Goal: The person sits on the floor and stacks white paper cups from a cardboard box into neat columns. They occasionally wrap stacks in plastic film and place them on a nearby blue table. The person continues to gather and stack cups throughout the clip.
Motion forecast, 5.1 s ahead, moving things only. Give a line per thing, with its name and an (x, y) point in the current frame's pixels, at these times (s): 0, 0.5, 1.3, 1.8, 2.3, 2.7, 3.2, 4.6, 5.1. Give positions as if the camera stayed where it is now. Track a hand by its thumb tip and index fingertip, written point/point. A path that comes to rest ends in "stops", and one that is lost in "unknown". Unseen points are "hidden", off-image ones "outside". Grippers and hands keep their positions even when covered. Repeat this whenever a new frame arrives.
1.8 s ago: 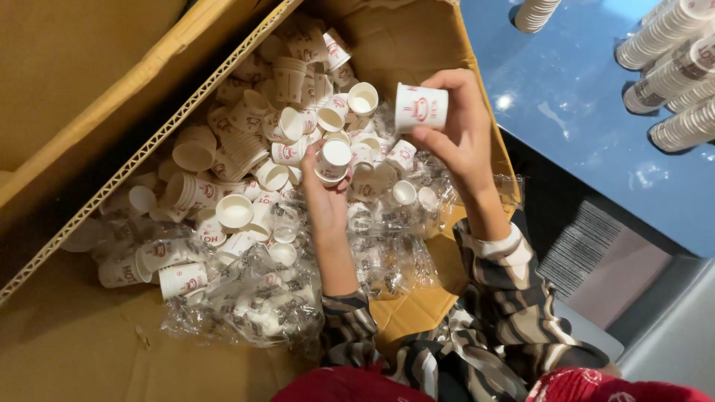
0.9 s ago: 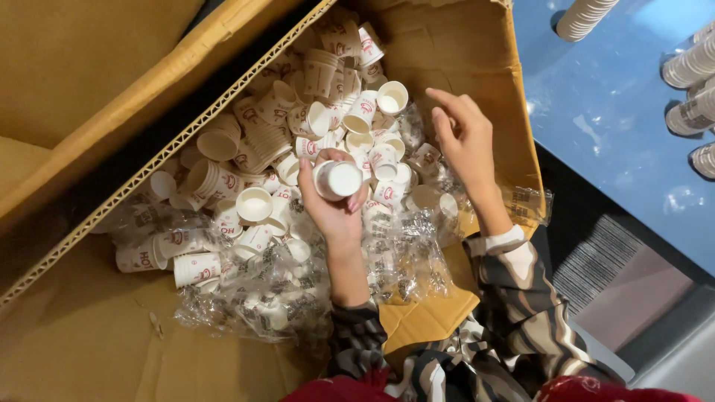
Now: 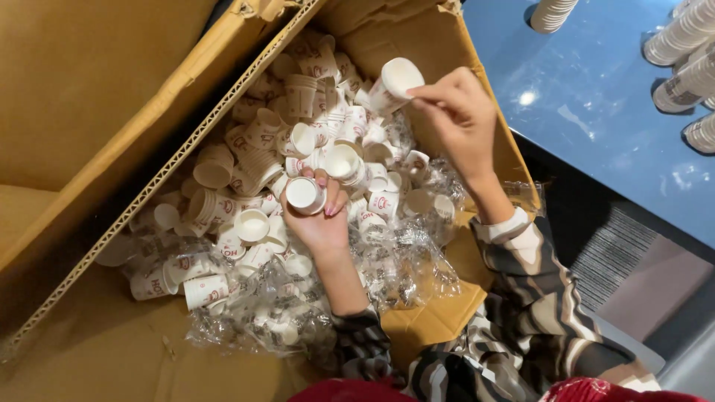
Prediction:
stack of white paper cups: (305, 195) (315, 188) (337, 178) (346, 177) (345, 178) (345, 180) (342, 186) (339, 184) (336, 187)
white paper cup with red print: (395, 85) (403, 105) (414, 121) (384, 186) (389, 185) (395, 190) (397, 195) (405, 199) (403, 205)
left hand: (286, 184)/(304, 180) (291, 178)/(314, 171) (306, 166)/(326, 160) (330, 165)/(341, 161) (316, 169)/(335, 164) (310, 170)/(332, 164) (306, 179)/(330, 169) (302, 174)/(326, 165) (300, 179)/(321, 166)
right hand: (419, 105)/(416, 95) (411, 129)/(409, 116) (404, 146)/(421, 132) (388, 207)/(376, 172) (388, 207)/(377, 174) (392, 211)/(379, 176) (394, 216)/(380, 180) (407, 220)/(391, 185) (404, 226)/(390, 191)

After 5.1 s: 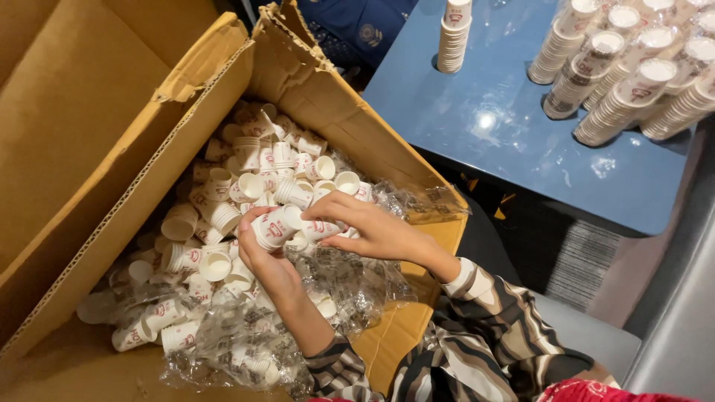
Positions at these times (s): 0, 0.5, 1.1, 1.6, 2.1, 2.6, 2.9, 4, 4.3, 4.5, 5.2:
stack of white paper cups: (277, 227) (271, 220) (275, 218) (272, 227) (269, 228) (277, 224) (258, 215) (275, 214) (279, 212) (281, 217) (296, 213)
white paper cup with red print: (321, 229) (325, 227) (330, 226) (318, 232) (305, 228) (291, 210) hidden hidden hidden hidden hidden
white paper cup with red print: hidden hidden hidden hidden hidden hidden hidden (309, 174) (298, 195) (295, 205) hidden
left hand: (243, 225)/(261, 211) (238, 217)/(259, 205) (240, 215)/(261, 203) (235, 224)/(255, 211) (232, 226)/(253, 214) (280, 230)/(263, 205) (267, 224)/(249, 206) (283, 222)/(264, 202) (289, 218)/(267, 199) (282, 219)/(265, 200) (299, 214)/(290, 204)
right hand: (323, 246)/(305, 219) (328, 247)/(316, 213) (331, 245)/(320, 211) (322, 251)/(306, 218) (305, 250)/(292, 214) (294, 222)/(285, 195) (313, 228)/(313, 209) (311, 181)/(320, 161) (299, 205)/(310, 185) (318, 196)/(310, 192) (345, 167)/(358, 171)

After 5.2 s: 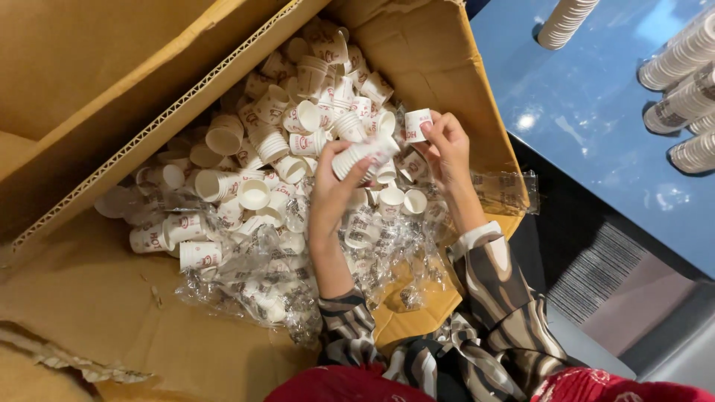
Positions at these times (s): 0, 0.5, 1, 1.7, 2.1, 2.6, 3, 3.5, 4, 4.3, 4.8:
stack of white paper cups: (363, 159) (374, 148) (360, 148) (332, 145) (375, 169) (389, 161) (353, 149) (356, 151) (361, 149) (380, 157) (385, 156)
white paper cup with red print: (418, 125) (398, 137) hidden hidden hidden hidden hidden hidden hidden hidden hidden
white paper cup with red print: hidden hidden hidden (418, 184) (423, 150) (407, 154) hidden hidden hidden hidden hidden
short stack of white paper cups: hidden hidden hidden hidden hidden hidden hidden (420, 148) (436, 135) (420, 139) (404, 142)
left hand: (369, 161)/(357, 147) (379, 153)/(364, 138) (375, 160)/(363, 133) (336, 152)/(326, 132) (379, 179)/(372, 156) (399, 167)/(384, 143) (357, 152)/(346, 135) (360, 154)/(350, 136) (367, 155)/(358, 135) (388, 165)/(381, 144) (390, 169)/(382, 139)
right hand: (425, 125)/(434, 133) (401, 150)/(394, 124) (434, 128)/(421, 118) (415, 196)/(400, 160) (426, 155)/(425, 138) (422, 145)/(407, 132) (412, 169)/(407, 155) (419, 153)/(427, 128) (432, 142)/(445, 114) (421, 145)/(419, 122) (418, 149)/(408, 123)

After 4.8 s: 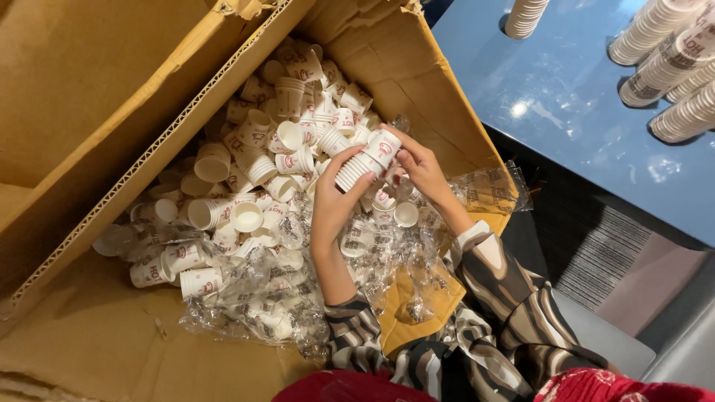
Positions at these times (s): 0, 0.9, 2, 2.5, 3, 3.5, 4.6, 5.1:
stack of white paper cups: (365, 163) (335, 154) (340, 157) (345, 157) (365, 177) (328, 155) (341, 160) (372, 182)
white paper cup with red print: hidden (391, 185) (414, 157) (417, 159) (384, 169) hidden hidden hidden
white paper cup with red print: hidden hidden hidden hidden hidden (383, 209) (382, 202) (404, 165)
left hand: (371, 176)/(360, 148) (335, 164)/(324, 148) (341, 166)/(330, 150) (346, 166)/(335, 150) (375, 185)/(358, 154) (328, 163)/(316, 145) (340, 167)/(331, 148) (378, 190)/(368, 165)
right hand: (397, 153)/(385, 128) (386, 186)/(389, 161) (402, 154)/(420, 133) (404, 156)/(407, 147) (391, 168)/(380, 153) (397, 189)/(392, 171) (388, 210)/(388, 202) (406, 182)/(407, 143)

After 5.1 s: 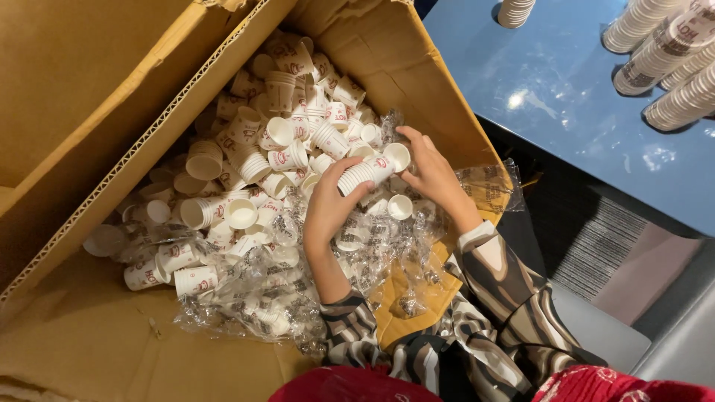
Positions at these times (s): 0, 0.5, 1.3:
stack of white paper cups: (364, 175) (363, 164) (387, 167)
left hand: (370, 183)/(359, 158) (364, 176)/(354, 153) (395, 180)/(384, 145)
right hand: (399, 174)/(398, 135) (399, 167)/(398, 129) (413, 206)/(408, 187)

